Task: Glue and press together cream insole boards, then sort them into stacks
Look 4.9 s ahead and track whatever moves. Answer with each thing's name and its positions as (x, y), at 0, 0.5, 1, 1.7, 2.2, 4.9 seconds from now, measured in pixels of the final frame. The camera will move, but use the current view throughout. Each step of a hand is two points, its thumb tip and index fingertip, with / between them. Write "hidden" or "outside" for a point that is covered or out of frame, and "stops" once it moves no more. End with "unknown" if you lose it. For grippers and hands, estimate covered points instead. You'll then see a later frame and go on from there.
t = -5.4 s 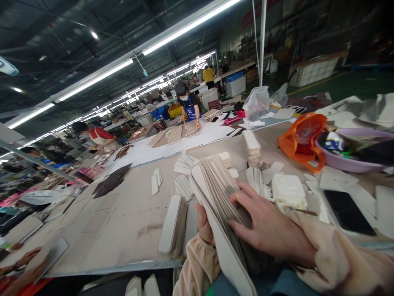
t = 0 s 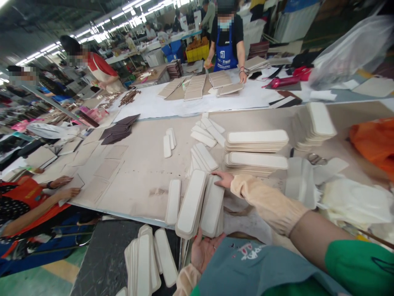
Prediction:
stack of cream insole boards: (257, 162) (257, 162) (257, 162) (257, 162) (257, 162) (267, 220)
left hand: (202, 228)/(216, 228) (202, 229)/(214, 227) (204, 229)/(213, 227) (205, 238)/(212, 243) (239, 195)/(247, 199) (224, 183)/(260, 183)
right hand: (215, 182)/(213, 174) (226, 198)/(229, 202) (225, 207)/(223, 204) (236, 189)/(232, 181) (287, 153)/(288, 152) (329, 246)/(288, 193)

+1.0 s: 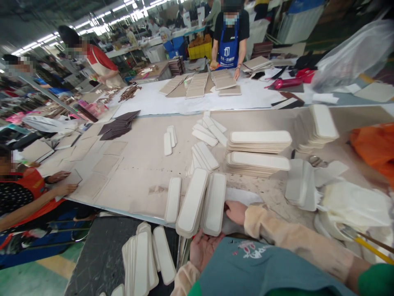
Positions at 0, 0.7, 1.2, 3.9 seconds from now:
stack of cream insole boards: (259, 162) (259, 162) (259, 162) (274, 221)
left hand: (204, 228)/(213, 226) (205, 236)/(212, 242) (241, 195)/(249, 199) (230, 183)/(266, 183)
right hand: (225, 206)/(224, 204) (237, 189)/(234, 181) (289, 154)/(290, 154) (339, 249)/(295, 194)

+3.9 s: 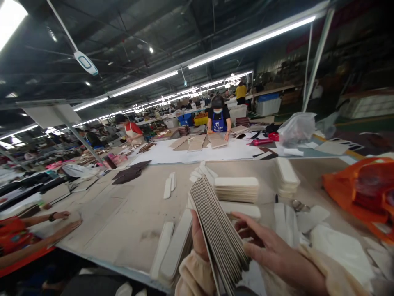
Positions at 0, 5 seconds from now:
stack of cream insole boards: (217, 234) (214, 245)
left hand: (196, 210)/(219, 211) (187, 218)/(213, 208)
right hand: (244, 246)/(231, 216) (224, 271)/(221, 248)

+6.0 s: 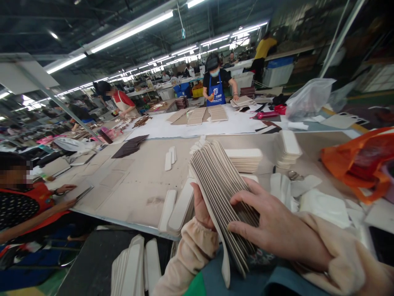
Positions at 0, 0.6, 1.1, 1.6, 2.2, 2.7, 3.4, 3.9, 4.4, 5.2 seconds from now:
stack of cream insole boards: (223, 204) (224, 203) (228, 214) (252, 236) (212, 215) (199, 210) (195, 207) (199, 208) (201, 207) (202, 210)
left hand: (195, 182)/(223, 176) (195, 182)/(221, 175) (203, 184)/(232, 180) (229, 199)/(236, 201) (183, 213)/(179, 202) (176, 217)/(176, 210) (172, 217)/(166, 214) (171, 216)/(164, 213) unknown
right hand: (233, 222)/(234, 208) (239, 218)/(235, 208) (244, 214)/(241, 204) (245, 226)/(248, 201) (212, 210)/(211, 204) (201, 210)/(205, 201) (197, 209)/(207, 194) (205, 207)/(216, 196) (212, 198)/(217, 191) (204, 205)/(210, 194)

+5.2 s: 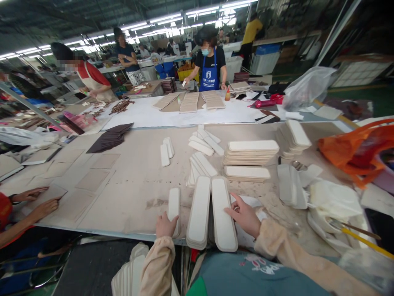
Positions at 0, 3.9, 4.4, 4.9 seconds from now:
thin stack of cream insole boards: (174, 210) (181, 177) stops
brown fabric tying strip: hidden (236, 213) (240, 212) (246, 211)
left hand: (175, 215)/(165, 212) (177, 201)/(175, 207) unknown

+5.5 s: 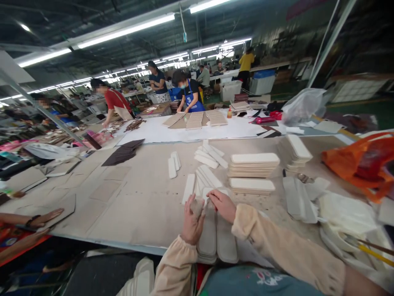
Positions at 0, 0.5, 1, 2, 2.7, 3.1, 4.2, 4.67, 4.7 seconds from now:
brown fabric tying strip: (202, 202) (204, 208) (205, 213) (207, 212) (211, 213) (214, 215) hidden hidden hidden
left hand: (201, 212)/(203, 200) (210, 205)/(215, 198) (206, 209)/(210, 210) (192, 211)/(193, 211) (189, 195)/(188, 203) (186, 195)/(186, 202) unknown
right hand: (211, 194)/(208, 197) (204, 219)/(203, 219) unknown

